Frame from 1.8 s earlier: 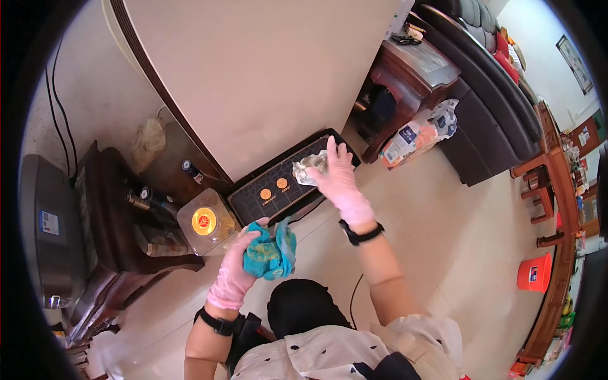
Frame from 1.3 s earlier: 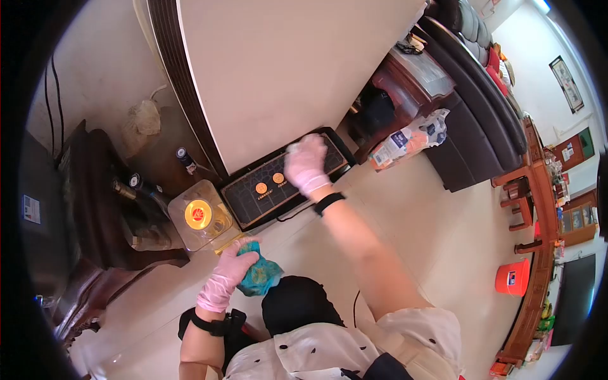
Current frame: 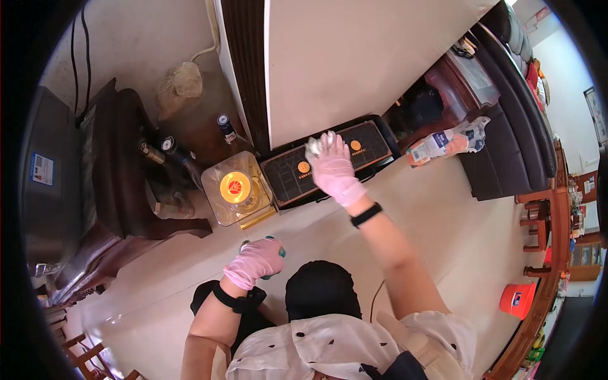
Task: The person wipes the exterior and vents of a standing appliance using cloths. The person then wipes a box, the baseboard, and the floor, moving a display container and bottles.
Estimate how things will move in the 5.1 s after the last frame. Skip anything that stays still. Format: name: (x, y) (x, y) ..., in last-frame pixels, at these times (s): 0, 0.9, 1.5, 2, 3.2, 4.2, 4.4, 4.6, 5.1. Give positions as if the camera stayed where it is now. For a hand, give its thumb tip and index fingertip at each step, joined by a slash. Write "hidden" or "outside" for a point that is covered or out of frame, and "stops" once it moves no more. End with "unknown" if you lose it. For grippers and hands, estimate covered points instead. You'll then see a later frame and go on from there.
teal cleaning cloth: (277, 253) (271, 257) (267, 253) (270, 259) (281, 252) (377, 234) (373, 240) (356, 216) (278, 255)
dirty white wipe: (314, 148) (373, 168) (379, 131) (349, 133) (372, 144) (465, 234) (479, 256) (494, 245) (374, 175)
black gift box with gold circles: (328, 162) (328, 162) (328, 162) (328, 162) (328, 162) (413, 217) (431, 232) (440, 238) (440, 238)
left hand: (278, 257)/(279, 249) (269, 264)/(269, 257) (269, 259)/(265, 256) (270, 261)/(266, 259) (286, 239)/(284, 225) (371, 233)/(381, 225) (381, 215)/(386, 201) (357, 191)/(359, 188) (241, 235)/(259, 216)
right hand: (309, 164)/(312, 145) (370, 174)/(370, 177) (373, 143)/(376, 135) (344, 141)/(352, 132) (379, 155)/(382, 152) (461, 231)/(461, 238) (475, 252)/(474, 258) (492, 240)/(489, 245) (377, 176)/(373, 167)

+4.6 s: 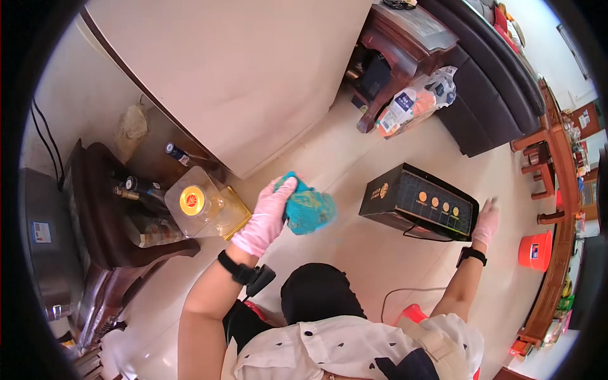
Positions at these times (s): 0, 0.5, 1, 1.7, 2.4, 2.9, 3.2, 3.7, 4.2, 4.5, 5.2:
teal cleaning cloth: (306, 206) (214, 261) (232, 249) (261, 221) (270, 227) (265, 235) (263, 245) (253, 253) (243, 258) (247, 256) (235, 275)
dirty white wipe: (491, 202) (325, 158) (311, 108) (340, 98) (356, 53) (362, 41) (353, 15) (377, 15) outside (289, 28) (301, 27)
left hand: (298, 182)/(304, 177) (175, 249)/(191, 229) (201, 252)/(208, 235) (232, 204)/(232, 199) (240, 202)/(239, 195) (239, 209)/(236, 199) (238, 215)/(236, 203) (236, 225)/(235, 210) (235, 240)/(235, 219) (238, 248)/(238, 225) (225, 279)/(218, 250)
right hand: (487, 198)/(486, 203) (329, 158)/(322, 151) (296, 111)/(315, 104) (335, 100)/(338, 101) (343, 65)/(355, 58) (343, 55)/(359, 52) (328, 37)/(352, 27) (354, 22)/(374, 16) outside (283, 42)/(283, 17) (265, 70)/(282, 41)

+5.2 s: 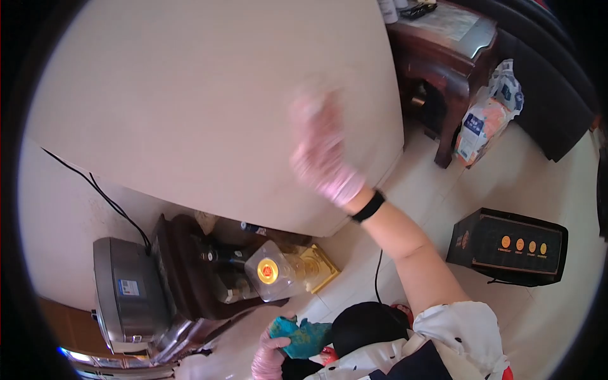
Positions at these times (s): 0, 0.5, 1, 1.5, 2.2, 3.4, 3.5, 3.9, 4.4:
teal cleaning cloth: (300, 336) (297, 334) (300, 330) (305, 334) (303, 340) (281, 301) stops
dirty white wipe: (313, 98) (254, 218) (235, 222) (293, 218) (396, 157) (340, 208) (366, 182) (375, 181) (399, 161)
left hand: (289, 339)/(288, 315) (282, 342)/(282, 315) (285, 341)/(289, 314) (294, 343)/(297, 316) (295, 347)/(296, 323) (274, 296)/(255, 277) stops
right hand: (296, 157)/(301, 122) (279, 227)/(262, 213) (267, 230)/(245, 218) (312, 216)/(304, 192) (382, 165)/(385, 161) (364, 189)/(352, 189) (365, 186)/(359, 178) (372, 181)/(377, 177) (387, 181)/(389, 163)

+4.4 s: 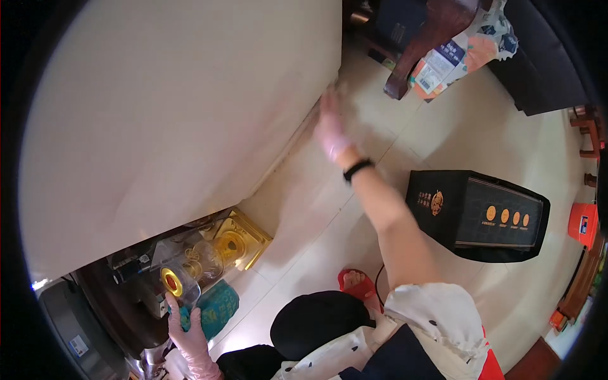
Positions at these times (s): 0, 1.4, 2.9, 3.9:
dirty white wipe: (334, 89) (323, 125) (285, 153) (293, 141)
right hand: (318, 117)/(320, 93) (308, 126)/(307, 116) (281, 156)/(280, 154) (284, 153)/(282, 152)

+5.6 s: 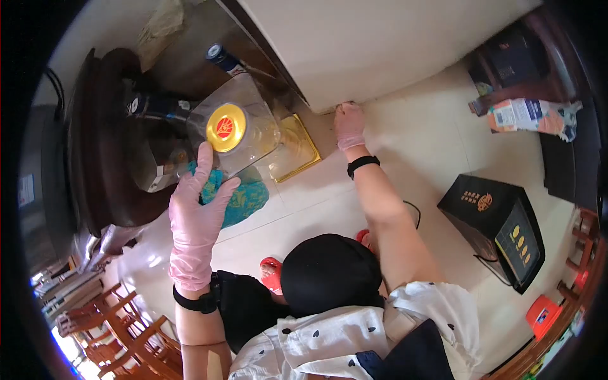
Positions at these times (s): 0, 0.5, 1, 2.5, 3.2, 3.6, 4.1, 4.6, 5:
teal cleaning cloth: (236, 198) (231, 198) (232, 191) (230, 192) (232, 203) (229, 198) (233, 225) (215, 263) (215, 261)
dirty white wipe: (347, 104) (310, 122) (364, 104) (343, 132) (373, 128) (319, 133) hidden hidden hidden
clear display container with gold cap and base: (251, 135) (251, 135) (251, 135) (251, 135) (255, 144) (252, 142) (246, 166) (233, 212) (230, 213)
left hand: (232, 182)/(206, 142) (229, 186)/(207, 143) (231, 184)/(208, 140) (226, 184)/(204, 137) (224, 206)/(208, 157) (229, 200)/(209, 154) (233, 225)/(206, 187) (224, 270)/(198, 239) (224, 270)/(197, 239)
right hand: (332, 108)/(332, 105) (321, 120)/(321, 118) (373, 95)/(370, 95) (355, 127)/(353, 127) (368, 133)/(366, 128) (326, 138)/(325, 133) (298, 141)/(291, 134) (293, 120)/(293, 122) (291, 131)/(293, 132)

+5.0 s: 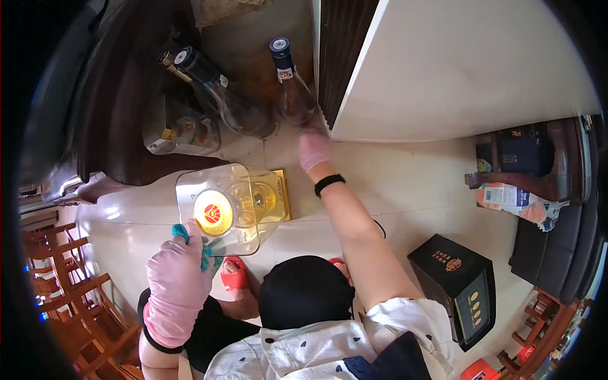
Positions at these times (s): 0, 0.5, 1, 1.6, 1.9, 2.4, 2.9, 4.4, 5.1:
teal cleaning cloth: (200, 249) (197, 247) (196, 247) (203, 257) (201, 254) (199, 255) (171, 271) (177, 278) (178, 280)
dirty white wipe: hidden (329, 163) (338, 146) hidden hidden hidden (242, 141) (261, 147) (300, 188)
left hand: (206, 261)/(189, 221) (196, 254)/(181, 213) (196, 255)/(181, 214) (205, 262)/(189, 223) (206, 265)/(188, 224) (213, 273)/(194, 234) (185, 281)/(166, 252) (189, 289)/(170, 255) (187, 288)/(168, 253)
right hand: (301, 144)/(301, 146) (329, 162)/(332, 157) (333, 152)/(333, 146) (311, 180)/(309, 179) (282, 142)/(283, 142) (281, 168)/(282, 167) (236, 152)/(237, 154) (268, 158)/(268, 157) (301, 180)/(302, 180)

